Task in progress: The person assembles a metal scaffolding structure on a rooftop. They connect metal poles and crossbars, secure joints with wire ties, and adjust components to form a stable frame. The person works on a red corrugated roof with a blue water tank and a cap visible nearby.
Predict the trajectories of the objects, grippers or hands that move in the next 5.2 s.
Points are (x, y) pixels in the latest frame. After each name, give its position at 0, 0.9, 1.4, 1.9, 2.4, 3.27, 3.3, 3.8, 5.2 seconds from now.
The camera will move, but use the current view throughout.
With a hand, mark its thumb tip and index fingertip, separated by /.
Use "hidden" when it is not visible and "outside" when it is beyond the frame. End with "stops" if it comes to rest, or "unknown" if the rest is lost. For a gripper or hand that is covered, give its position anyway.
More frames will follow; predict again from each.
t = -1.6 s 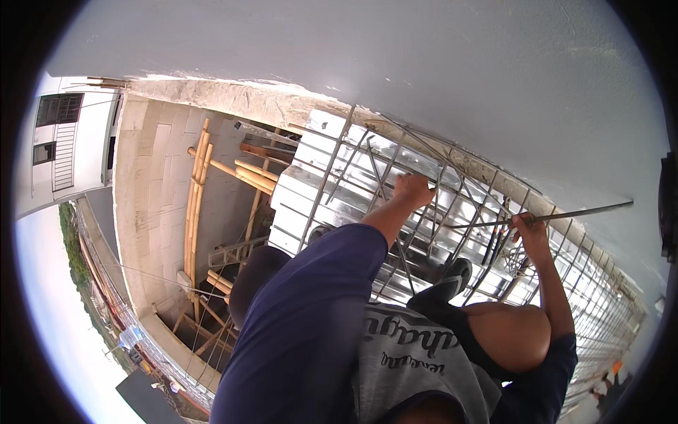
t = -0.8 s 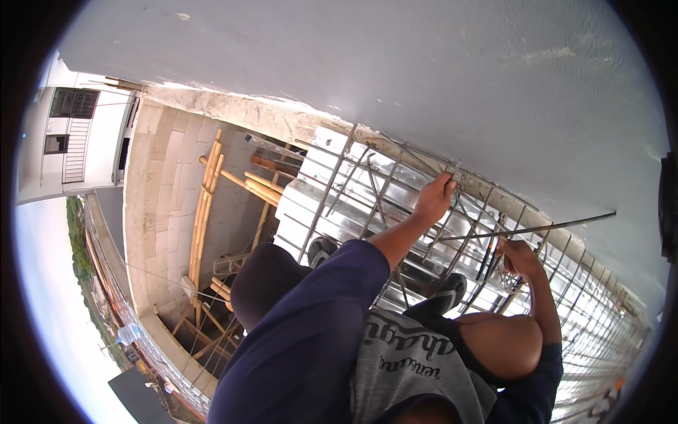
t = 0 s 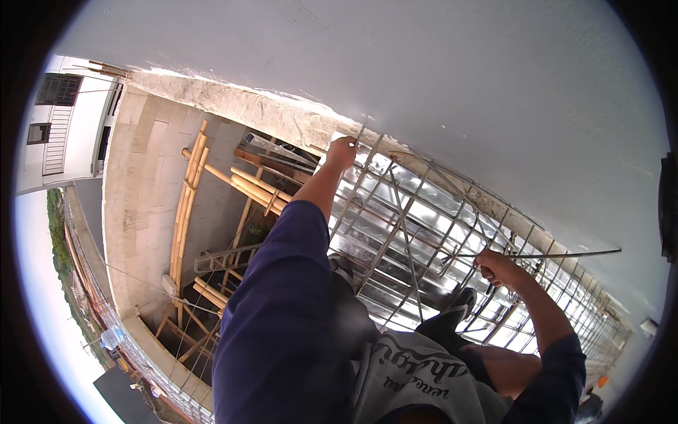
short steel rebar piece: (350, 151) (361, 160) (357, 171) (357, 171) (357, 171) (368, 171) stops
thin tie wire: (466, 259) (390, 249) (381, 228) (371, 248) (367, 233) (381, 192) (381, 192) (378, 181) (381, 179)
left hand: (357, 149)/(356, 145) (370, 151)/(365, 150) (369, 225)/(372, 227) (361, 246)/(361, 250) (354, 226)/(357, 233) (359, 184)/(361, 185) (359, 184)/(361, 185) (359, 185)/(362, 185) (363, 177)/(366, 177)
right hand: (479, 261)/(476, 266) (405, 259)/(397, 254) (392, 233)/(387, 229) (386, 257)/(381, 252) (382, 239)/(381, 238) (400, 201)/(400, 200) (399, 200)/(400, 199) (395, 185)/(395, 184) (400, 187)/(400, 186)

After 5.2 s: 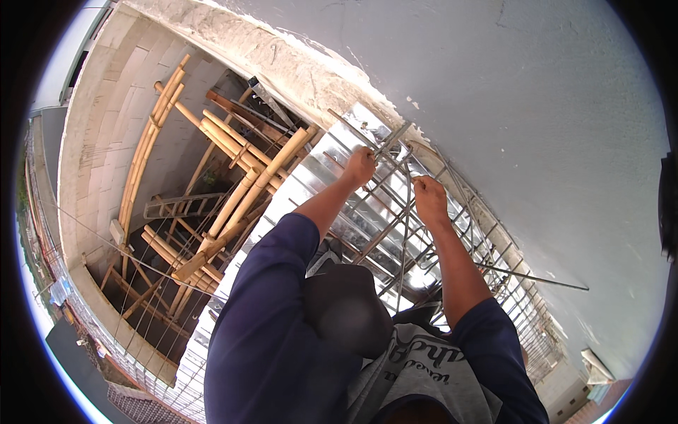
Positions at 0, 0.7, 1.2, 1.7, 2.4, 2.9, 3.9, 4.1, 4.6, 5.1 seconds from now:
thin tie wire: (393, 166) (387, 157) (379, 153) (377, 153) (385, 159) (385, 155) (375, 157) (375, 154) (382, 154) (383, 157)
left hand: (371, 158)/(372, 158) (365, 156)/(365, 153) (365, 153)/(358, 145) (364, 150)/(361, 153) (369, 152)/(366, 157) (369, 151)/(367, 156) (367, 164)/(370, 152) stops
right hand: (417, 182)/(415, 180) (409, 160)/(407, 160) (397, 153)/(394, 153) (392, 151)/(392, 154) (395, 164)/(391, 165) (393, 161)/(390, 159) (378, 163)/(380, 155) (379, 158)/(381, 156) (388, 157)/(392, 155) (391, 165)/(390, 166)

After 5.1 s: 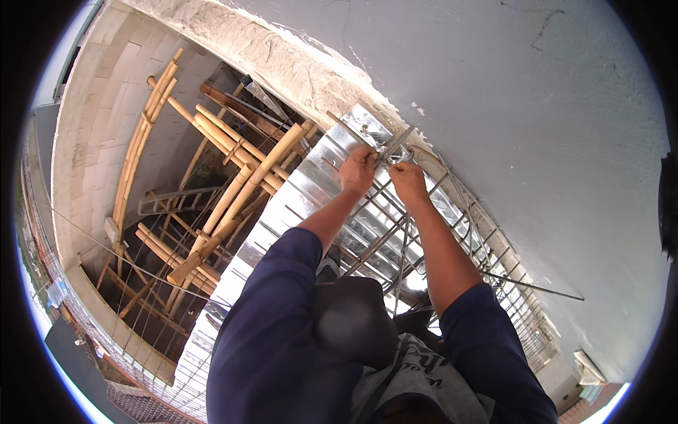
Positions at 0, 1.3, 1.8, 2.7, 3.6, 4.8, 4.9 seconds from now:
pincers with black and orange handles: hidden hidden (477, 274) (493, 303) (438, 160) (414, 165) (415, 165)
thin tie wire: (383, 161) (401, 174) (378, 156) (382, 158) (393, 154) stops
left hand: (372, 154)/(373, 153) (376, 157)/(376, 154) (367, 165)/(375, 151) (371, 169)/(377, 154) stops
right hand: (392, 169)/(391, 170) (420, 205)/(418, 209) (446, 294)/(446, 292) (489, 306)/(490, 306) (446, 179)/(448, 159) (425, 175)/(425, 176) (433, 177)/(431, 177)

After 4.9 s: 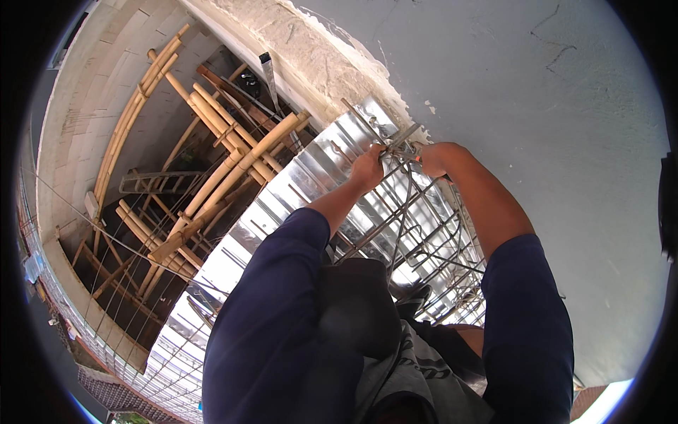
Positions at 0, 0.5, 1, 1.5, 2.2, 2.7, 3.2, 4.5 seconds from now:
pincers with black and orange handles: (422, 158) (419, 157) (421, 190) (422, 170) (432, 177) (434, 167) (430, 182) (403, 208)
left hand: (378, 161)/(382, 149) (376, 161)/(381, 148) (407, 185)/(414, 168) (418, 174)/(425, 159) (433, 185)/(436, 167) (432, 171)/(435, 159) (424, 188)/(435, 172) (395, 193)/(413, 185)
right hand: (436, 171)/(432, 172) (432, 170)/(431, 171) (416, 201)/(423, 204) (436, 180)/(438, 173) (438, 187)/(444, 186) (449, 179)/(450, 169) (431, 197)/(444, 186) (412, 218)/(407, 221)

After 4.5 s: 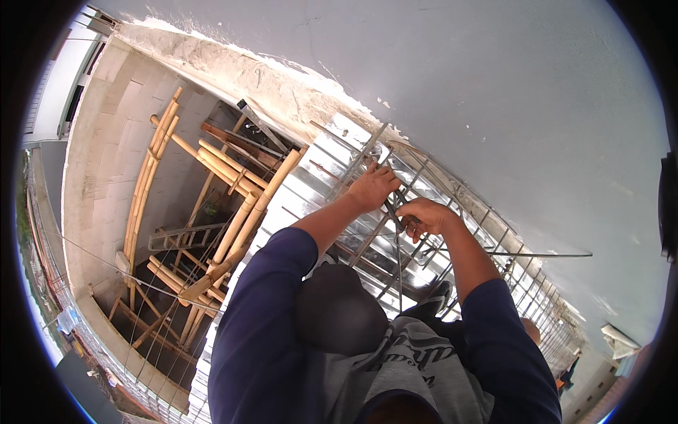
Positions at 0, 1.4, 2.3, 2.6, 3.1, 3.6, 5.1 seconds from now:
pincers with black and orange handles: (390, 206) (374, 201) (363, 203) (382, 198) (413, 195) (391, 190) (362, 209)
left hand: (383, 194)/(398, 182) (371, 175)/(377, 176) (368, 182)/(357, 191) (380, 184)/(390, 189) (341, 193)/(324, 181) (347, 190)/(328, 186) (324, 200)/(308, 208)
right hand: (399, 212)/(398, 217) (410, 258)/(409, 257) (410, 276)/(401, 280) (392, 234)/(400, 218) (419, 224)/(431, 208) (390, 207)/(387, 206) (377, 229)/(375, 215)

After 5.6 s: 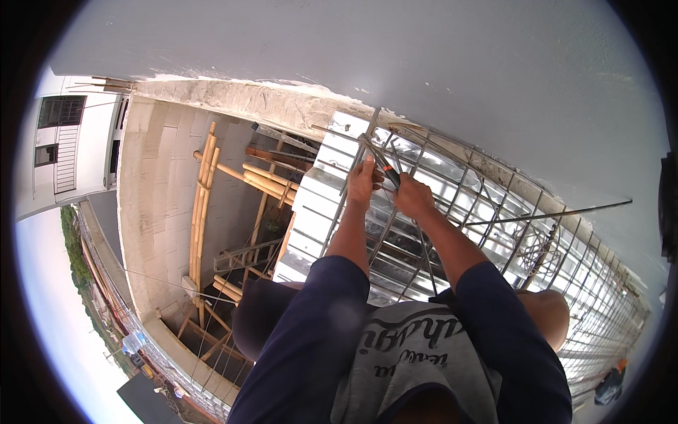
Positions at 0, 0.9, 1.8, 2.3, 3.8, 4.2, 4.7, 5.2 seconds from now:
pincers with black and orange handles: (386, 166) hidden (431, 184) stops
thin tie wire: hidden (401, 114) (322, 122) (370, 194) (355, 189) (356, 190) (357, 190) (361, 184)
left hand: (369, 159)/(374, 172) (394, 141)/(396, 144) (293, 126)/(303, 136) (354, 186)/(356, 199) (346, 187)/(346, 187) (345, 185)/(345, 185) (350, 194)/(351, 186) (353, 187)/(353, 186)
right hand: (399, 192)/(404, 186) (397, 138)/(389, 141) (366, 125)/(362, 124) (386, 200)/(386, 203) (363, 193)/(364, 195) (367, 195)/(368, 197) (364, 197)/(365, 201) (370, 179)/(372, 180)

